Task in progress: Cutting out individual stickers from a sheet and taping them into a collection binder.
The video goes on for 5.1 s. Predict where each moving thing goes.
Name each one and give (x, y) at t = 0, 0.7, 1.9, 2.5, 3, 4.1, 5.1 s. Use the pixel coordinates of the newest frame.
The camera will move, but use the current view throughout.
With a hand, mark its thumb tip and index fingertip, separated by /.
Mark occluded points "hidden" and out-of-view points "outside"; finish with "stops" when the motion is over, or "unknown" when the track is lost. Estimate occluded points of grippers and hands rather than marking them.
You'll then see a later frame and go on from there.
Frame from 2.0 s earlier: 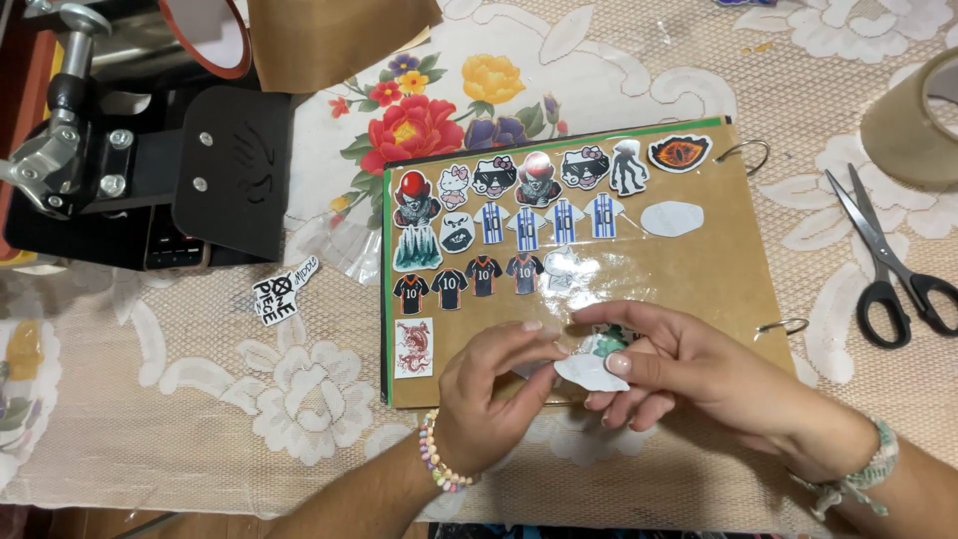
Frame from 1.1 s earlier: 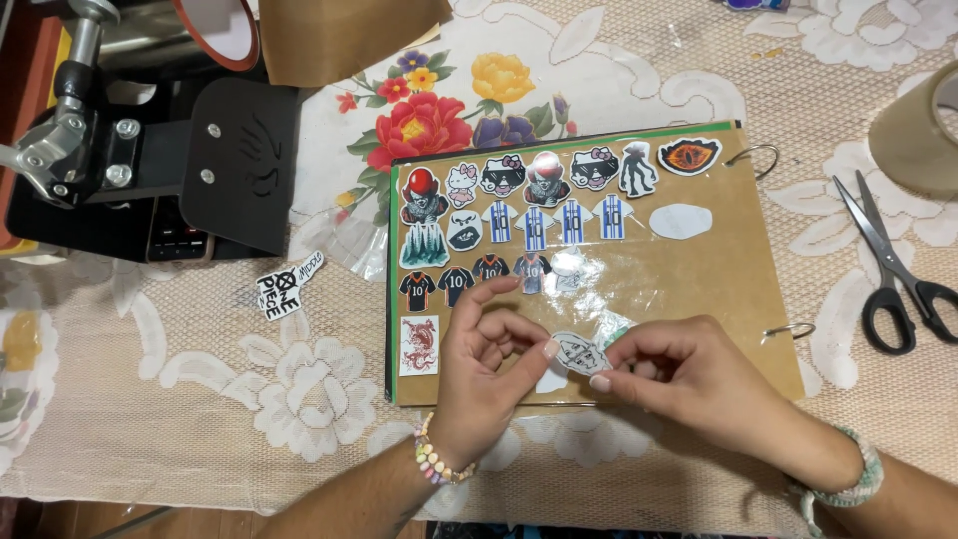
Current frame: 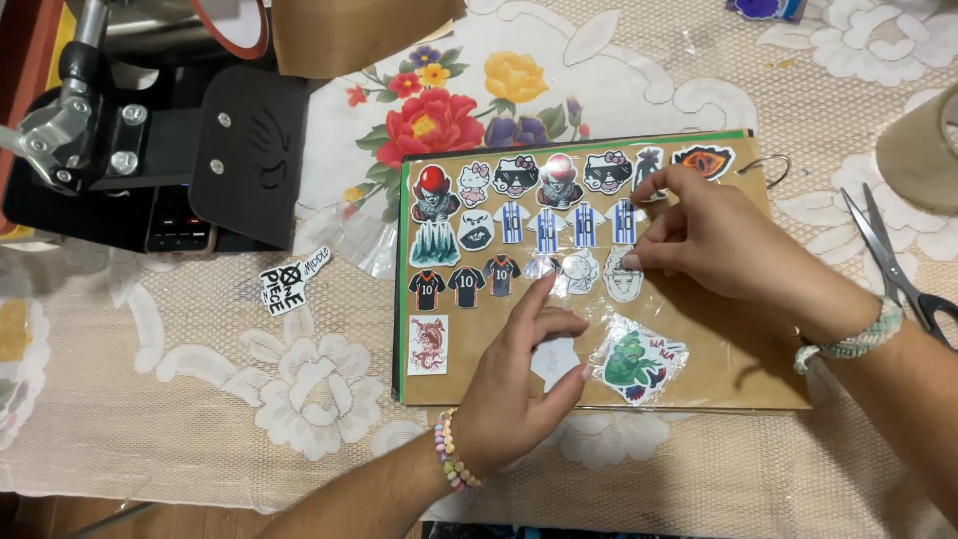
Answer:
white oval face sticker: (693, 227) (693, 227) (693, 227) (688, 227) (670, 260) (591, 355) (597, 359)
left hand: (586, 368)/(549, 274) (579, 367)/(558, 288) (566, 359)/(539, 274) (559, 359)/(538, 277) (565, 352)/(552, 289) (575, 367)/(580, 319) (585, 368)/(583, 363)
right hand: (626, 261)/(633, 212) (611, 259)/(634, 221) (732, 228)/(730, 218) (707, 240)/(710, 241) (662, 301)/(688, 265) (617, 359)/(619, 333) (603, 372)/(614, 374)

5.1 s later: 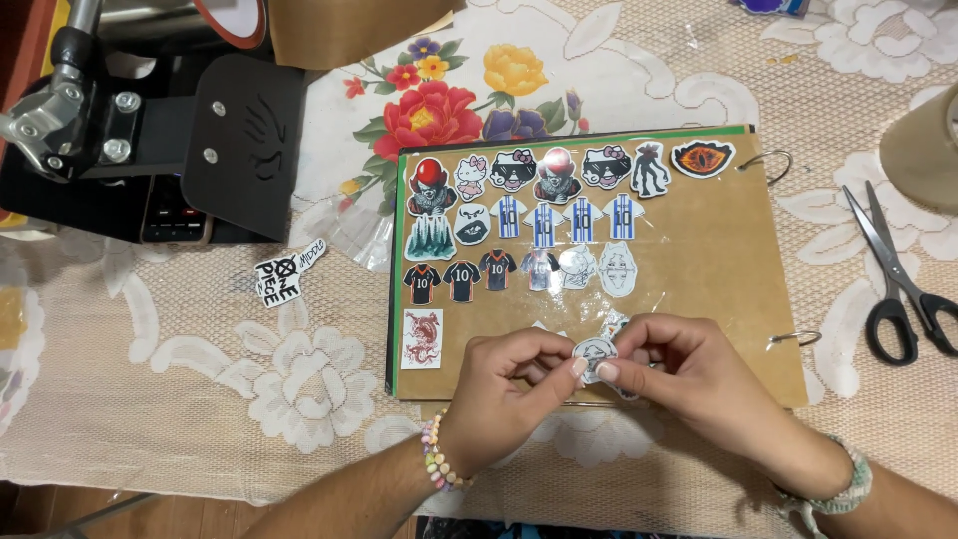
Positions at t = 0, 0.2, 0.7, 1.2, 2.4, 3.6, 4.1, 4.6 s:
white oval face sticker: (594, 358) (582, 348) (676, 292) (658, 277) (656, 276) stops
clear bag of stickers with green design: (621, 359) (621, 359) (621, 359) (621, 359) (621, 359) (667, 356) (681, 315) (681, 315)
roll of clear packing tape: (925, 148) (925, 148) (925, 148) (925, 148) (925, 148) (925, 148) (951, 146) outside
left hand: (582, 367)/(580, 362) (577, 359)/(571, 359) (599, 389)/(598, 389) (601, 408)/(600, 411) (615, 464)/(582, 466) (548, 403)/(550, 352) (326, 310)/(331, 297) (362, 323)/(366, 315)
right hand: (600, 372)/(612, 374) (600, 370)/(609, 370) (706, 287)/(699, 239) (672, 260)/(674, 216) (651, 258)/(669, 221) (687, 402)/(666, 352) (840, 281)/(832, 277) (937, 215)/outside

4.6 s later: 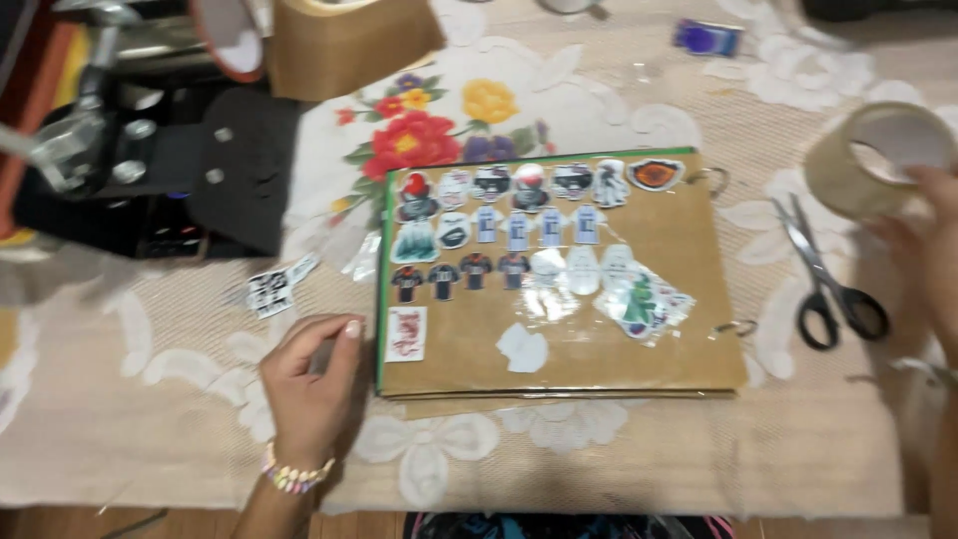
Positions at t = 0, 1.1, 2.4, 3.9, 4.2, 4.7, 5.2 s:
roll of clear packing tape: (880, 159) (772, 139) (639, 229) (619, 260) (631, 255) (606, 264) (627, 290)
left hand: (358, 326)/(362, 319) (586, 237)/(609, 181) (654, 350)/(592, 266) (535, 207)/(543, 173) (517, 200)/(554, 133) (568, 329)/(570, 134) (607, 367)/(619, 173)
right hand: (865, 220)/(884, 171) (707, 242)/(721, 233) (686, 332)/(670, 290) (675, 356)/(663, 315) (701, 336)/(688, 323) (685, 337)/(670, 267) (720, 348)/(720, 252)

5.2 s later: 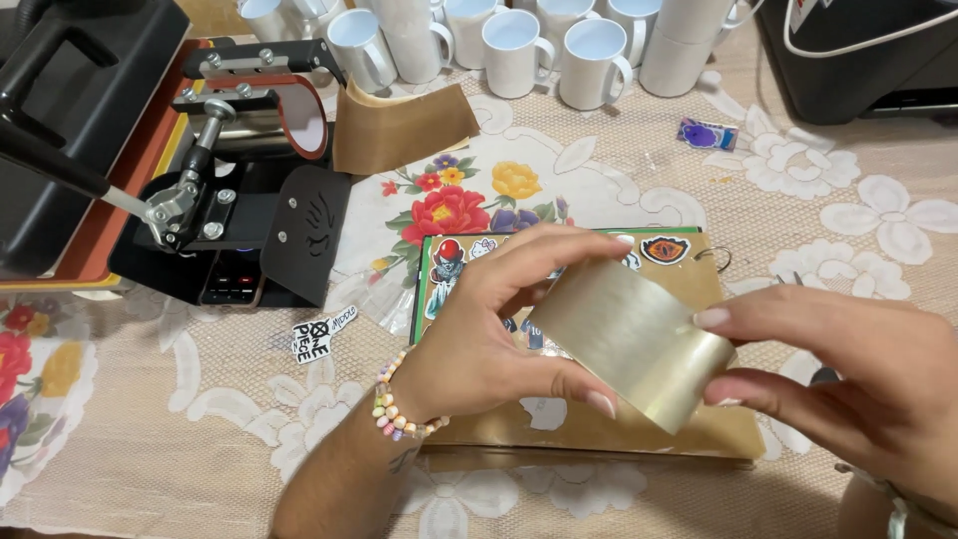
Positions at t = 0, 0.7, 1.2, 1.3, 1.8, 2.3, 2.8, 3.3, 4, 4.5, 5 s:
roll of clear packing tape: (632, 341) (620, 338) (682, 266) (686, 267) (676, 266) (672, 263) (680, 263) (688, 261) (677, 266) (606, 321) (621, 345)
left hand: (615, 404)/(625, 250) (608, 417)/(620, 259) (610, 312)/(618, 266) (602, 312)/(619, 283) (593, 303)/(600, 301) (598, 293)/(605, 279) (601, 313)/(609, 309) (614, 297)/(622, 271) (618, 297)/(614, 271) (584, 252)/(578, 260) (634, 234)/(629, 261)
right hand: (716, 401)/(711, 316) (701, 399)/(721, 311) (636, 362)/(669, 332) (634, 355)/(673, 331) (627, 349)/(665, 332) (621, 342)/(655, 320) (629, 344)/(677, 330) (628, 335)/(677, 318) (617, 336)/(673, 324) (586, 415)/(615, 376) (567, 371)/(612, 393)

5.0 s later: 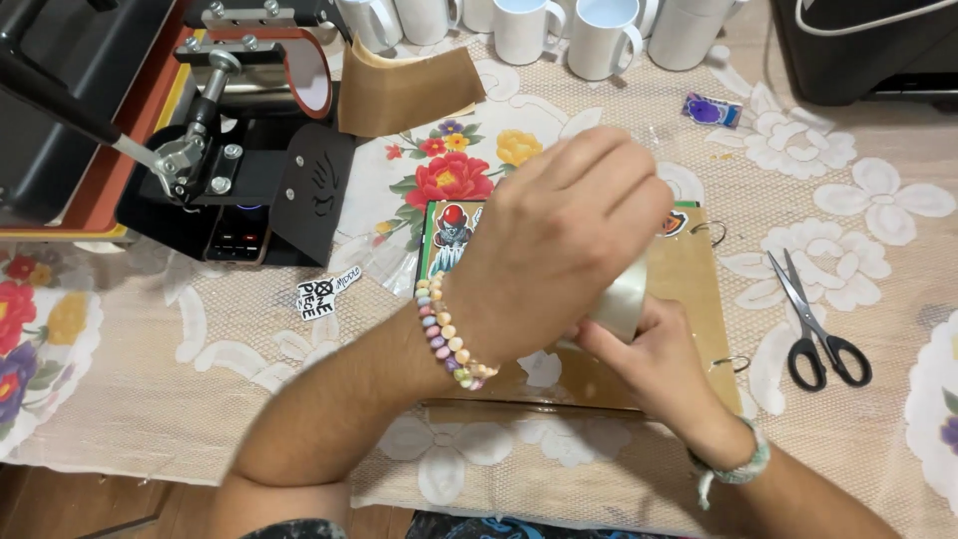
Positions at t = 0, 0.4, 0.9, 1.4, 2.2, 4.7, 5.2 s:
roll of clear packing tape: (617, 299) (602, 289) (587, 279) stops
black-handled scissors: (811, 326) (811, 326) (811, 326) (809, 329) (772, 257) hidden hidden
small strip of clear tape: hidden hidden hidden hidden hidden (287, 261) (264, 258)
left hand: (636, 191)/(630, 217) (711, 217)/(689, 232) (651, 207)/(656, 221) (643, 181)/(647, 209) (647, 169)/(689, 152) (297, 266)/(257, 235) (294, 250)/(234, 217)
right hand: (564, 329)/(604, 350) (559, 290)/(585, 302) (811, 348)/(834, 311) (826, 375)/(830, 325) (783, 338)/(782, 266) unknown

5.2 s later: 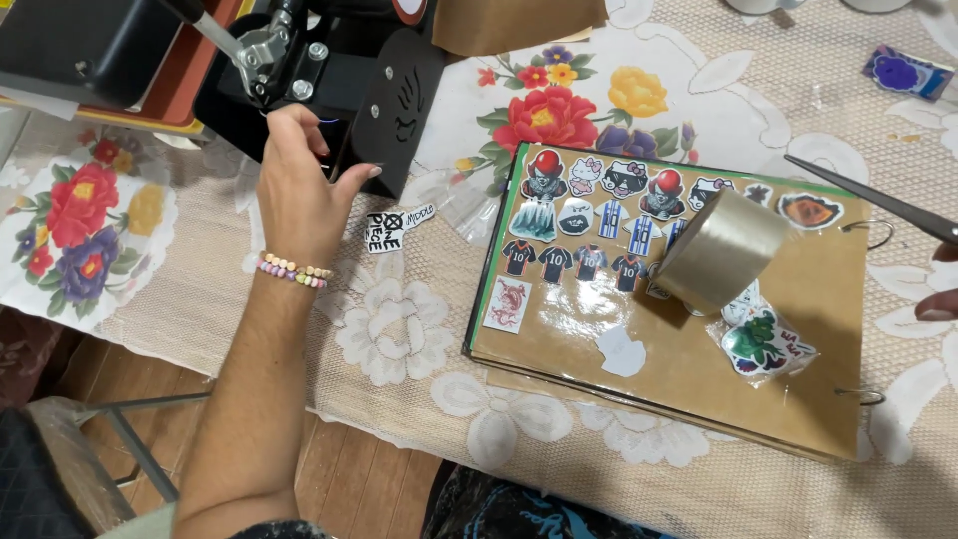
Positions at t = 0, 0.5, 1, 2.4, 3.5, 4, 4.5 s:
black-handled scissors: hidden hidden outside (956, 244) hidden hidden (921, 219)
small strip of clear tape: (341, 177) (358, 178) (378, 180) stops
small strip of clear tape: hidden hidden hidden hidden (378, 170) (367, 167) (369, 149)
left hand: (372, 172)/(316, 125) (646, 164)/(633, 101) (813, 201)/(821, 187) (824, 169)/(807, 172) (377, 167)/(358, 175) (375, 155)/(356, 160) (412, 169)/(368, 99)

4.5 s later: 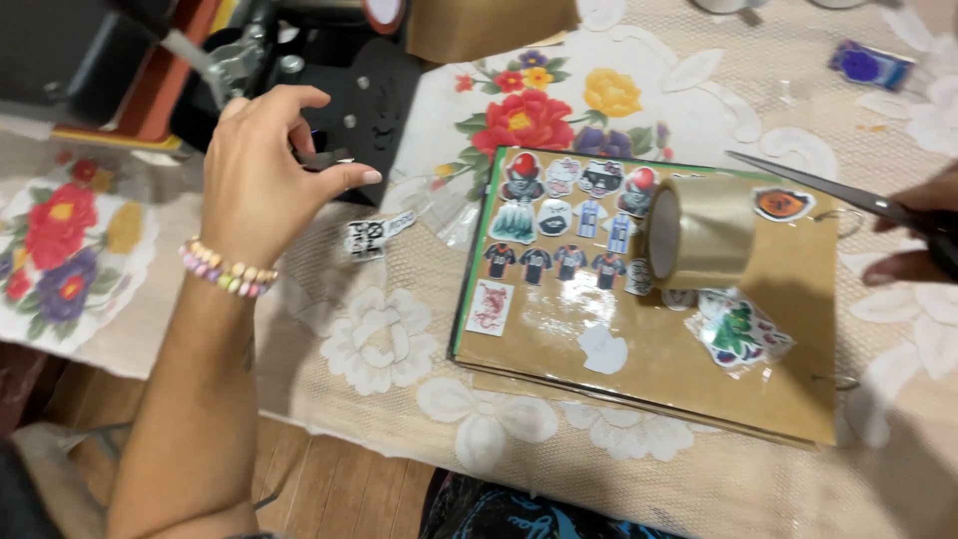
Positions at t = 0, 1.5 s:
black-handled scissors: (883, 207) (878, 225)
left hand: (378, 177)/(329, 109) (763, 176)/(744, 184)
right hand: (869, 273)/(876, 221) (852, 289)/(857, 231)

